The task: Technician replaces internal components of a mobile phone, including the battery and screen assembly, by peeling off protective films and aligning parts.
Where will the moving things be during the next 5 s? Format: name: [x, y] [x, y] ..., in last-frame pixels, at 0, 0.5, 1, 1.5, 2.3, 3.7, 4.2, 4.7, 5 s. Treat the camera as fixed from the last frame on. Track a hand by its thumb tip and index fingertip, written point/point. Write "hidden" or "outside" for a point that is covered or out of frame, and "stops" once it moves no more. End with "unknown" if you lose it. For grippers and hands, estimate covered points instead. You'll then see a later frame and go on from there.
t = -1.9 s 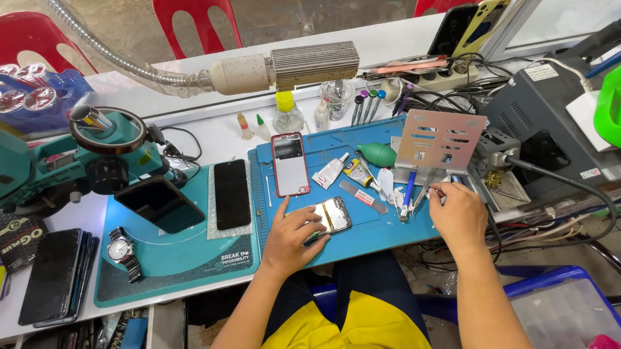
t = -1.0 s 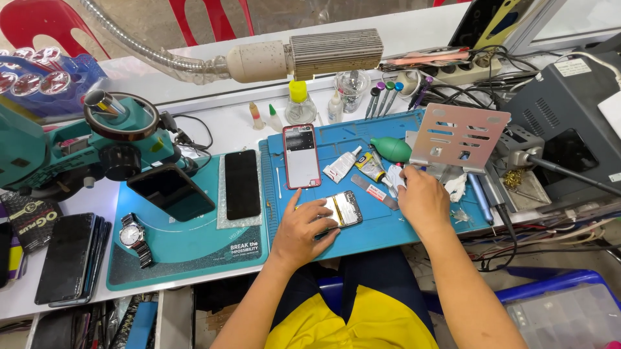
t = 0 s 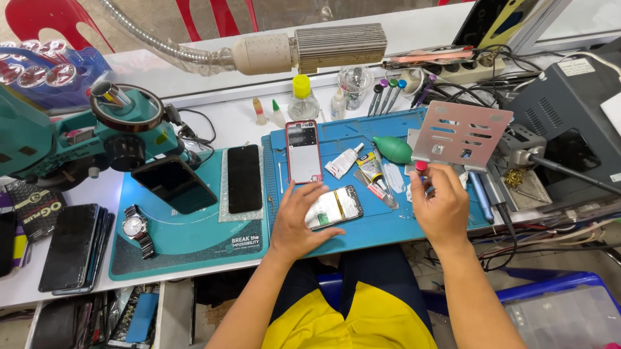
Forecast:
small red-capped precision screwdriver: [424, 178] [375, 197] [373, 193] [363, 193] hidden [365, 186] [360, 190] [355, 190] hidden
left hand: [345, 231]/[328, 187] [311, 224]/[302, 178] [341, 223]/[334, 190] [341, 221]/[335, 193] [342, 220]/[339, 210] [344, 203]/[343, 195] [312, 170]/[312, 169] [321, 174]/[322, 165] [336, 198]/[339, 194]
right hand: [418, 173]/[421, 174] [372, 199]/[369, 184] [371, 194]/[367, 180] [355, 195]/[367, 197] [361, 194]/[365, 188] [358, 184]/[364, 183] [356, 190]/[359, 189] [351, 190]/[358, 190] [346, 193]/[350, 195]

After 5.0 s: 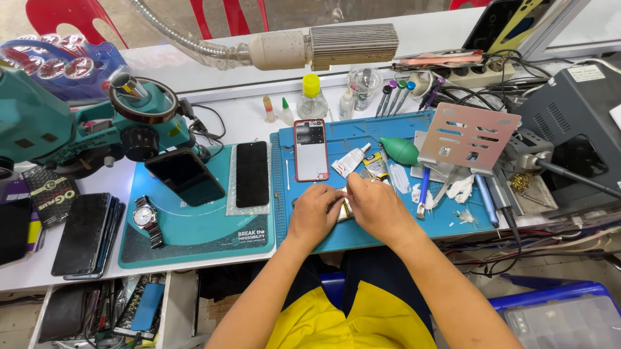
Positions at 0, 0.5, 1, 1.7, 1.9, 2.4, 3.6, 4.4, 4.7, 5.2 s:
small red-capped precision screwdriver: hidden hidden hidden [353, 192] [353, 193] [355, 188] [364, 181] [356, 178] [348, 178] [346, 181]
right hand: [350, 195]/[354, 197] [352, 198]/[350, 196] [350, 196]/[352, 192] [344, 197]/[353, 190] [348, 197]/[354, 189] [351, 191]/[356, 187] [360, 182]/[365, 179] [355, 181]/[359, 175] [346, 176]/[352, 172] [348, 185]/[347, 174]

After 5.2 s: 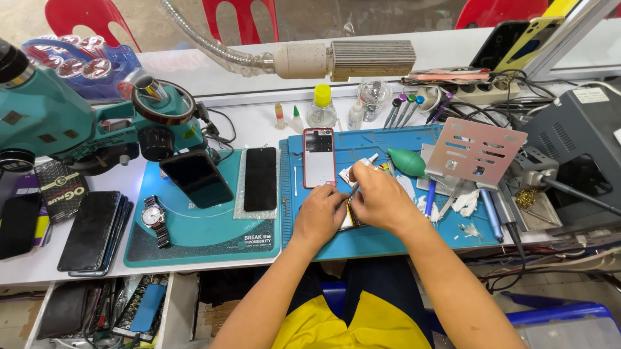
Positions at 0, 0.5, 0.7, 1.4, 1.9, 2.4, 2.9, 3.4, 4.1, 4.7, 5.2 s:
small red-capped precision screwdriver: [354, 189] [356, 185] [358, 181] [378, 175] [373, 182] [359, 182] [371, 183] [371, 182] [378, 178] [375, 175] [377, 183]
left hand: [343, 201]/[346, 199] [341, 199]/[345, 196] [342, 198]/[345, 195] [324, 181]/[325, 178] [348, 199]/[350, 193] [346, 199]/[349, 194] [349, 202]/[353, 197] [351, 202]/[353, 198] [350, 202]/[351, 199] [324, 178]/[322, 170] [352, 201]/[356, 195]
right hand: [356, 194]/[355, 182] [357, 188]/[357, 179] [356, 183]/[360, 178] [375, 181]/[380, 177] [370, 182]/[376, 179] [362, 181]/[366, 178] [362, 188]/[373, 180] [366, 184]/[371, 179] [379, 185]/[382, 178] [373, 186]/[380, 184] [371, 189]/[381, 179]

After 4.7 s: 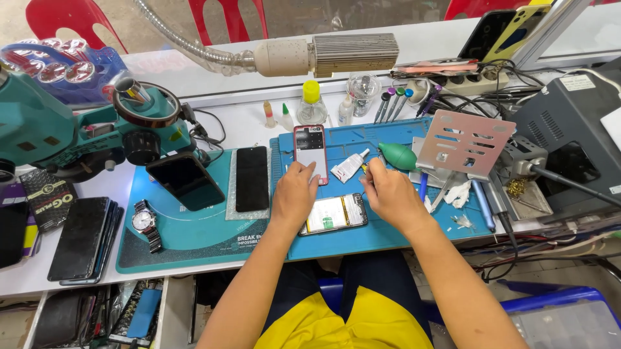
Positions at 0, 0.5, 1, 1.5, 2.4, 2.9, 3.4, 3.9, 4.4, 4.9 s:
small red-capped precision screwdriver: [367, 172] [369, 179] [368, 175] [374, 179] [368, 183] [369, 180] [371, 185] [371, 179] [372, 185] [365, 185]
left hand: [316, 176]/[314, 167] [345, 198]/[348, 192] [344, 197]/[348, 191] [346, 198]/[346, 195] [342, 194]/[342, 191] [342, 199]/[344, 193] [341, 197]/[343, 193] [346, 200]/[347, 193] [341, 193]/[342, 191] [330, 182]/[332, 179]
right hand: [366, 182]/[372, 180] [363, 186]/[373, 175] [370, 183]/[374, 177] [372, 184]/[377, 179] [367, 192]/[371, 187] [368, 188]/[374, 185] [364, 196]/[372, 183] [361, 181]/[371, 179] [366, 188]/[372, 185] [362, 190]/[367, 189]

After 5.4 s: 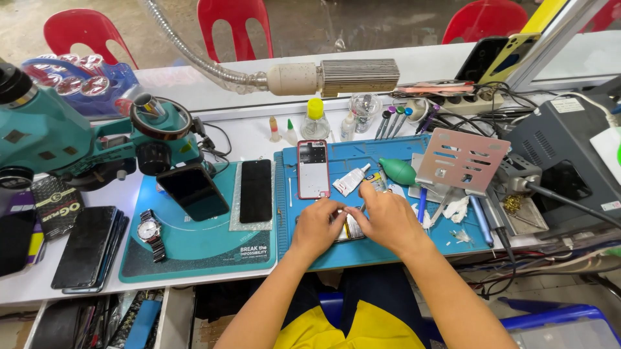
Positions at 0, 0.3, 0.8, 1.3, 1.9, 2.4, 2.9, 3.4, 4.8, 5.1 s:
small red-capped precision screwdriver: [363, 206] [366, 205] [368, 199] [366, 198] [367, 213] hidden hidden hidden [375, 212] [386, 199]
left hand: [344, 214]/[345, 210] [343, 213]/[343, 210] [342, 215]/[344, 208] [342, 214]/[344, 210] [341, 215]/[343, 210] [348, 226]/[344, 223] [346, 239]/[345, 238] [342, 240]/[342, 239] [348, 241]/[344, 239] [345, 235]/[340, 237]
right hand: [354, 212]/[363, 200] [358, 208]/[364, 202] [365, 204]/[369, 198] [361, 199]/[365, 196] [361, 217]/[365, 214] [356, 225]/[361, 222] [349, 222]/[358, 225] [345, 229]/[354, 225] [381, 217]/[383, 214] [389, 224]/[389, 220]

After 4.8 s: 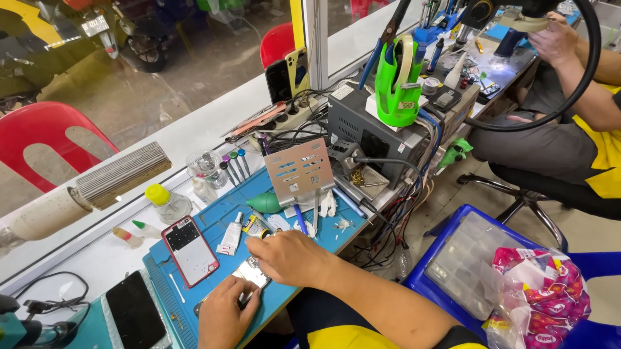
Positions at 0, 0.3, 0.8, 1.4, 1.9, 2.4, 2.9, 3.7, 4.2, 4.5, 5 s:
small red-capped precision screwdriver: [256, 256] [264, 235] [263, 237] [261, 238] [268, 244] [272, 245] [277, 246] [260, 251] stops
left hand: [258, 292]/[255, 293] [257, 287]/[255, 290] [251, 288]/[253, 290] [251, 282]/[252, 285] [253, 283]/[251, 284] [236, 268]/[230, 273] [237, 280]/[226, 273] [248, 290]/[230, 287] [262, 283]/[256, 283] stops
right hand: [265, 256]/[263, 254] [281, 254]/[278, 252] [279, 254]/[275, 251] [277, 252]/[276, 247] [278, 253]/[282, 250] [280, 252]/[284, 249] [279, 251]/[281, 248] [263, 263]/[269, 260] [262, 276]/[265, 263] [259, 271]/[265, 259] [262, 265]/[265, 257]

